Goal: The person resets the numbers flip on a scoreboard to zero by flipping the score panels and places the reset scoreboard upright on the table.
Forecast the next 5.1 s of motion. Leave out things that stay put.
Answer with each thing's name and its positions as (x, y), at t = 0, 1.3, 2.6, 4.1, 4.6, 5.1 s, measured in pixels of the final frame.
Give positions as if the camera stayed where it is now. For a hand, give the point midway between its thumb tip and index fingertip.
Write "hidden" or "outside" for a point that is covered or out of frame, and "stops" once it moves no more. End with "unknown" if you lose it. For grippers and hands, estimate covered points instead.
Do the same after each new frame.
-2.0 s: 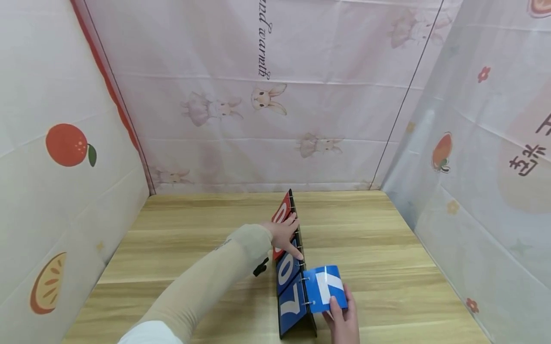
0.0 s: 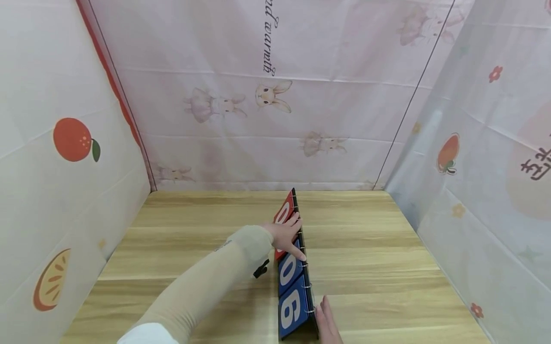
blue score card (5, with 6 on the back): hidden hidden hidden (286, 291) (277, 308) (292, 309)
right hand: (317, 300) (316, 301) (317, 308) (284, 298) (276, 326) (317, 303)

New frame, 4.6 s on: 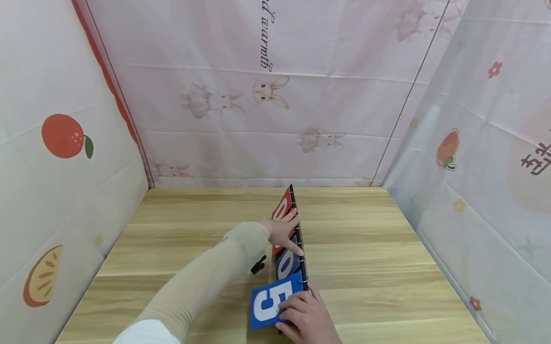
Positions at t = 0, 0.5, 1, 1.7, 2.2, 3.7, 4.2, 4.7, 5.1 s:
blue score card (5, with 6 on the back): (274, 302) (289, 303) (289, 303) (289, 303) (289, 303) hidden hidden hidden hidden
blue score card (4, with 5 on the back): hidden hidden hidden hidden (314, 289) (276, 292) (272, 305) (290, 305) (290, 305)
right hand: (272, 319) (314, 297) (313, 300) (312, 300) (314, 298) (280, 298) (275, 309) unknown

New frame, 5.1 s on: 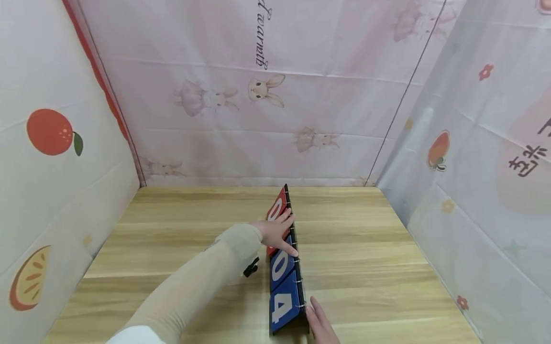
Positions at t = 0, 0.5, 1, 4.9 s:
blue score card (3, with 4 on the back): hidden (310, 290) (314, 291) (285, 304)
right hand: (306, 300) (310, 297) (317, 294) (319, 291)

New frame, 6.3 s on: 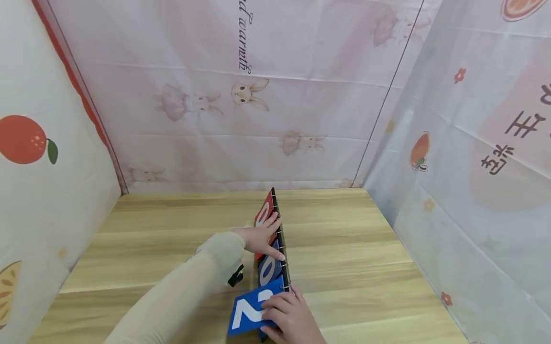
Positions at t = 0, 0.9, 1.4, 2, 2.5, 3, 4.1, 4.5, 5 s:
blue score card (2, with 3 on the back): (256, 309) (274, 312) stops
blue score card (1, with 2 on the back): hidden hidden hidden (298, 295) (303, 298) (309, 297) (313, 290) (306, 294) (314, 288)
right hand: (257, 323) (297, 304) (296, 304) (299, 301) (305, 302) (314, 295) (317, 289) (311, 292) unknown

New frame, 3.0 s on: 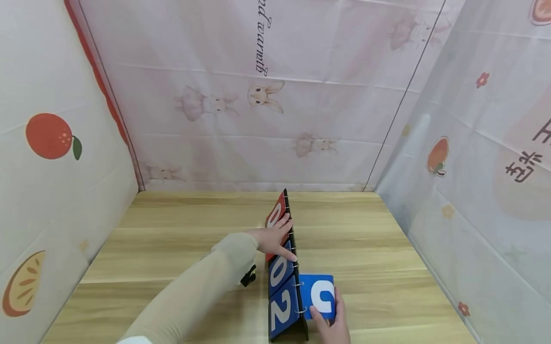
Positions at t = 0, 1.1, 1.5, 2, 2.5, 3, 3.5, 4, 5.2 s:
blue score card (1, with 2 on the back): (318, 296) (325, 286) (318, 283) (321, 276) (324, 269) (270, 294) (288, 304) stops

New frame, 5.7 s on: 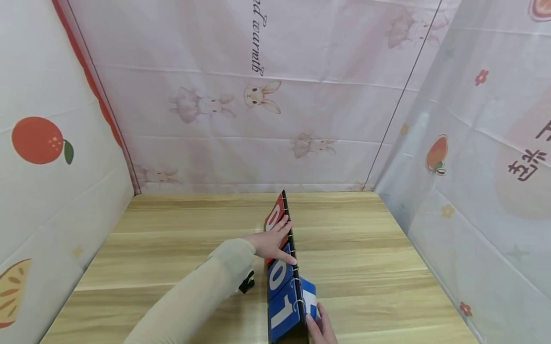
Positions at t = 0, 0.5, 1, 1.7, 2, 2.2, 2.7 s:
blue score card (0, with 1 on the back): (306, 298) (309, 297) (317, 294) (307, 280) (266, 294) (263, 300) (264, 310)

